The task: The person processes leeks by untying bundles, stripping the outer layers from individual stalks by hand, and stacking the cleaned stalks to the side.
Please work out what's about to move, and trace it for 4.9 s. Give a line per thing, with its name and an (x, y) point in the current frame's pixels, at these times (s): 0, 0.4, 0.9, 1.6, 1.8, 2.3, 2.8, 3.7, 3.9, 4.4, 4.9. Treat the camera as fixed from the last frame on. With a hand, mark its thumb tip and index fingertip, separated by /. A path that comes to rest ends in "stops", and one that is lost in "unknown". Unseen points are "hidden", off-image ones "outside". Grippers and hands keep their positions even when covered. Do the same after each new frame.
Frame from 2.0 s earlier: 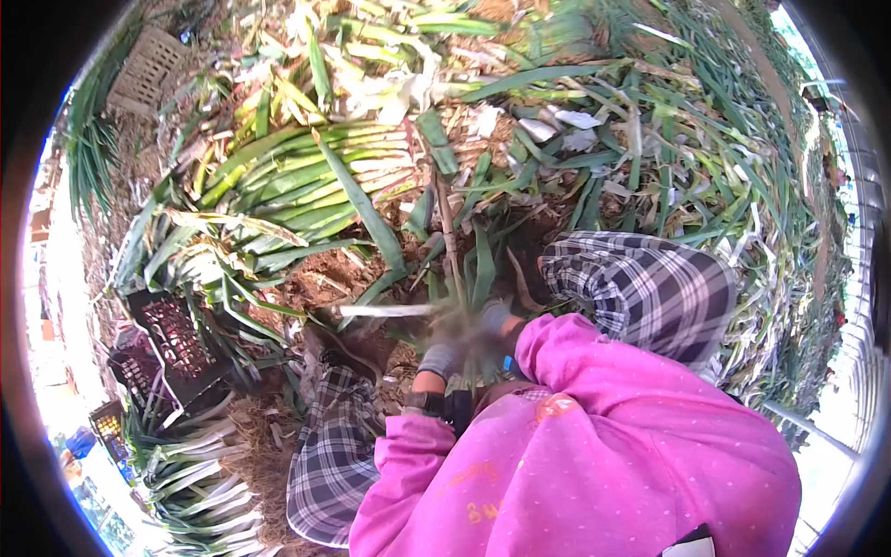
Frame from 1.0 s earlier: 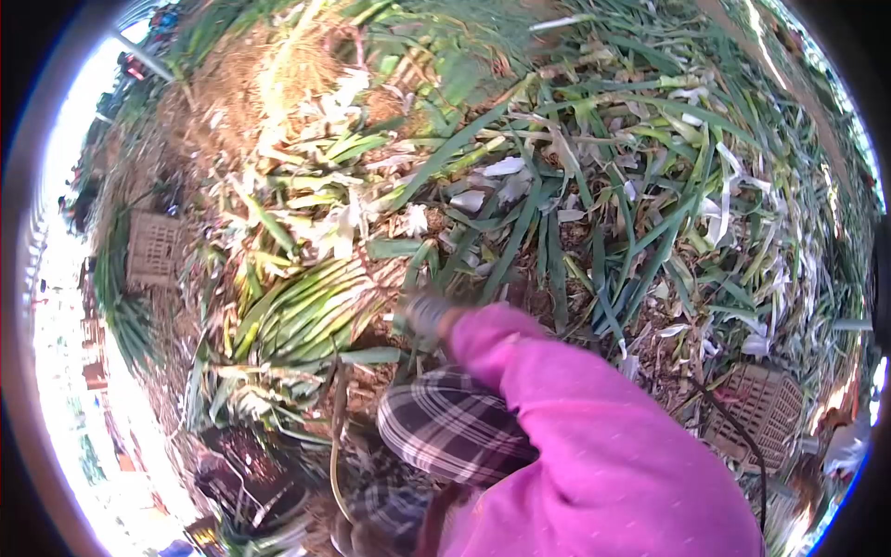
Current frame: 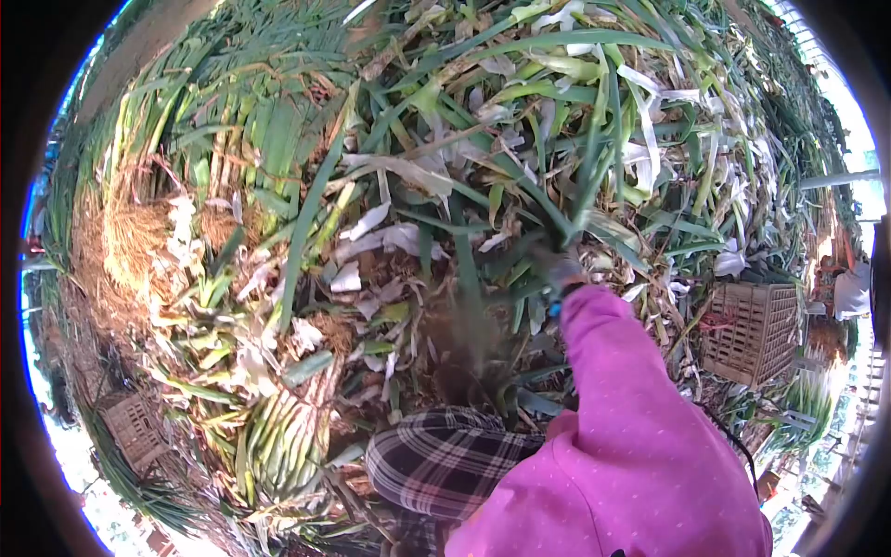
handful of leek leaf scraps: (536, 237) (518, 190) hidden (747, 178) hidden hidden hidden hidden hidden hidden hidden
left hand: (396, 493)/(385, 481) (410, 443)/(398, 430) (480, 448)/(462, 428) (478, 522)/(461, 502) outside/(372, 549) outside/(338, 553) outside outside outside outside/(335, 553) outside/(335, 552)
right hand: (555, 248)/(552, 244) (493, 200)/(487, 196) unknown

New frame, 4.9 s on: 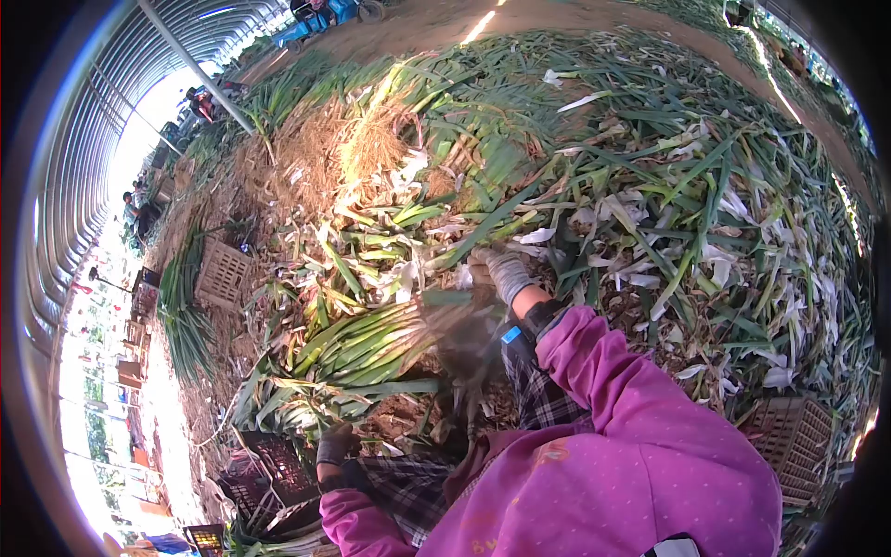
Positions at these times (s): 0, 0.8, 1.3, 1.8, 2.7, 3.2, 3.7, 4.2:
large tied leek bundle: (494, 160) (494, 160) (494, 160) (494, 160) (494, 160) (535, 177) (512, 179) (499, 210)
left hand: (348, 426)/(352, 426) (367, 421)/(364, 420) (427, 336)/(409, 320) unknown
right hand: (474, 250)/(482, 256) (486, 245)/(481, 247) (458, 228)/(457, 229) (441, 233)/(436, 231) (504, 235)/(502, 229) (539, 216)/(534, 215) (493, 223)/(484, 229) (493, 254)/(503, 252)

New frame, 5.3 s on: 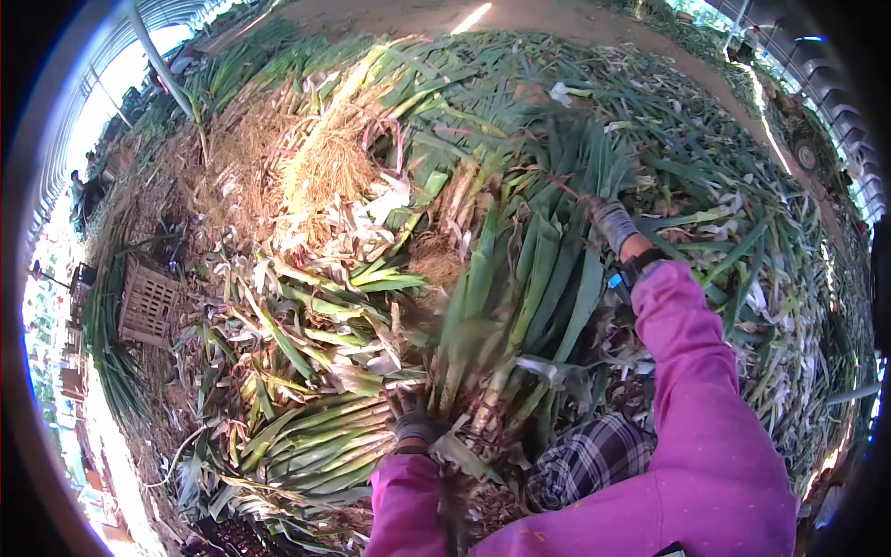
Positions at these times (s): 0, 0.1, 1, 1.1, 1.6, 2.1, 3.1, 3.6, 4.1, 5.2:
large tied leek bundle: (529, 278) (548, 288) (673, 474) (676, 477) (556, 473) (352, 459) (344, 454) stops
left hand: (453, 419)/(432, 388) (454, 423)/(436, 394) (579, 553)/(577, 545) outside/(582, 550) outside (432, 538)/(431, 531) outside outside outside outside
right hand: (580, 205)/(578, 207) (620, 202)/(617, 210) unknown

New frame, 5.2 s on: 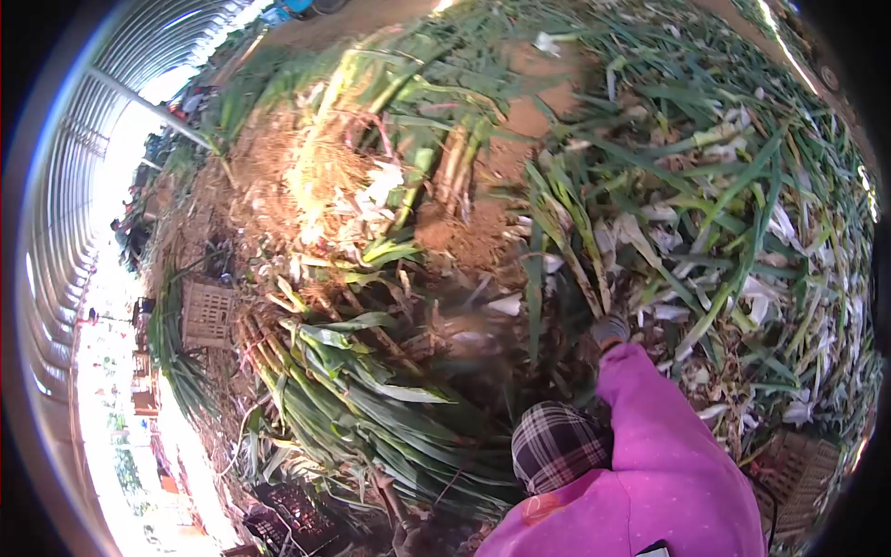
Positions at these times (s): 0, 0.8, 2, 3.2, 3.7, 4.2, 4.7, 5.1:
leek bundle with pink string: (457, 132) (457, 132) (457, 132) (457, 132) (457, 132) (457, 132) (436, 133) (438, 142)
pair of loose leeks: (574, 244) (390, 404) (319, 385) hidden hidden hidden hidden hidden
brown binding strip: (390, 504) outside (342, 464) hidden hidden hidden hidden hidden
left hand: (428, 524)/(423, 515) outside (373, 472)/(364, 468) (390, 494)/(380, 493) (351, 330)/(332, 317) (436, 309)/(419, 282) (423, 297)/(413, 288) (424, 300)/(417, 295)
right hand: (601, 322)/(608, 319) (596, 495)/(586, 477) (392, 470)/(403, 443) (372, 387)/(382, 339) (440, 223)/(446, 213) (455, 146)/(459, 132) (440, 119)/(442, 104) (435, 132)/(444, 128)

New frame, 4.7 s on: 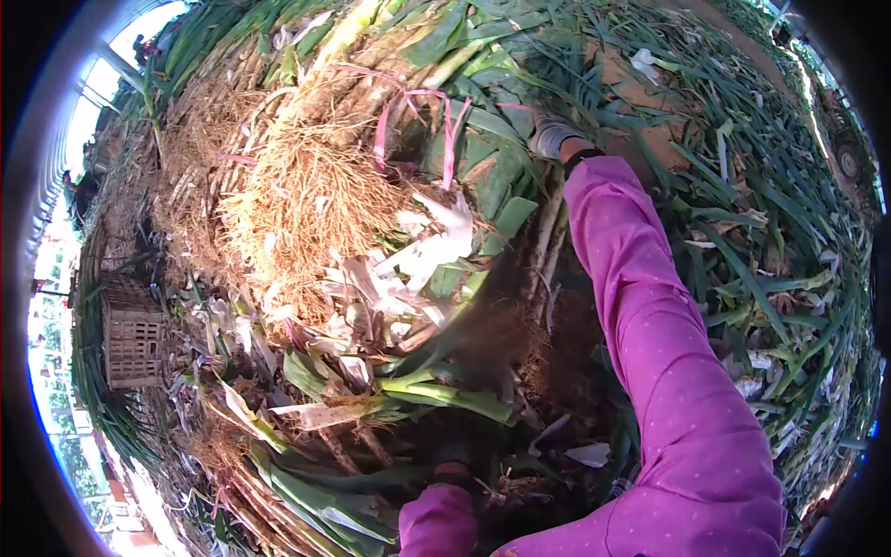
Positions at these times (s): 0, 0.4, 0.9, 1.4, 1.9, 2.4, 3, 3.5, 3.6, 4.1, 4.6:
leek bundle with pink string: (515, 153) (524, 176) (601, 329) (674, 458) outside hidden outside outside outside outside outside
left hand: (466, 430)/(448, 412) (467, 434)/(452, 420) (466, 436)/(456, 424) outside outside unknown
right hand: (533, 135)/(538, 109) (529, 160)/(538, 154) (675, 362)/(681, 347) (736, 462)/(724, 466) unknown

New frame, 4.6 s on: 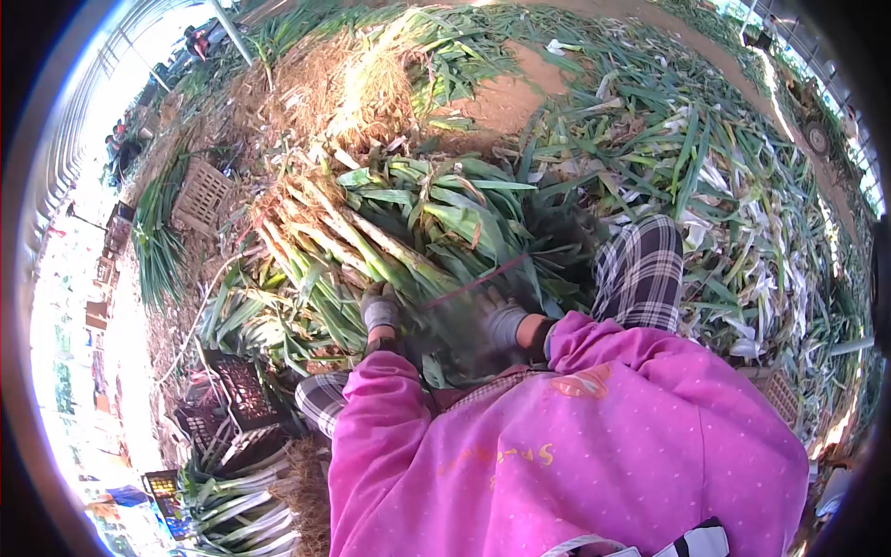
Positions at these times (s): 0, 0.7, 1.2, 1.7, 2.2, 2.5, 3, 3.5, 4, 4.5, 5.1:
leek bundle with pink string: (425, 272) (410, 295) (410, 295) (410, 295) hidden hidden hidden hidden hidden hidden hidden
handful of loose leeks: (432, 202) (428, 190) (433, 190) (422, 165) (356, 212) (345, 221) (351, 238) stops
long knife: (206, 369) (206, 369) (206, 369) (206, 369) (206, 369) (206, 369) (206, 369) (188, 371) (166, 373) (136, 375) (301, 244)
left hand: (390, 284)/(384, 282) (419, 146)/(415, 140) (413, 155)/(409, 153) (431, 133)/(419, 138) (266, 155)/(260, 160) (382, 302)/(369, 284) (364, 320)/(360, 326) (197, 343)/(179, 340) (199, 355)/(199, 356) (204, 445)/(198, 439) (332, 296)/(342, 297)
right hand: (482, 351)/(476, 312) (451, 161)/(464, 153) (441, 182)/(448, 174) (446, 213)/(461, 191) (366, 279)/(366, 239) (383, 223)/(389, 202) (445, 274)/(455, 265) (372, 248)/(369, 204) (378, 299)/(379, 251) (380, 286)/(379, 239) (306, 194)/(296, 189)

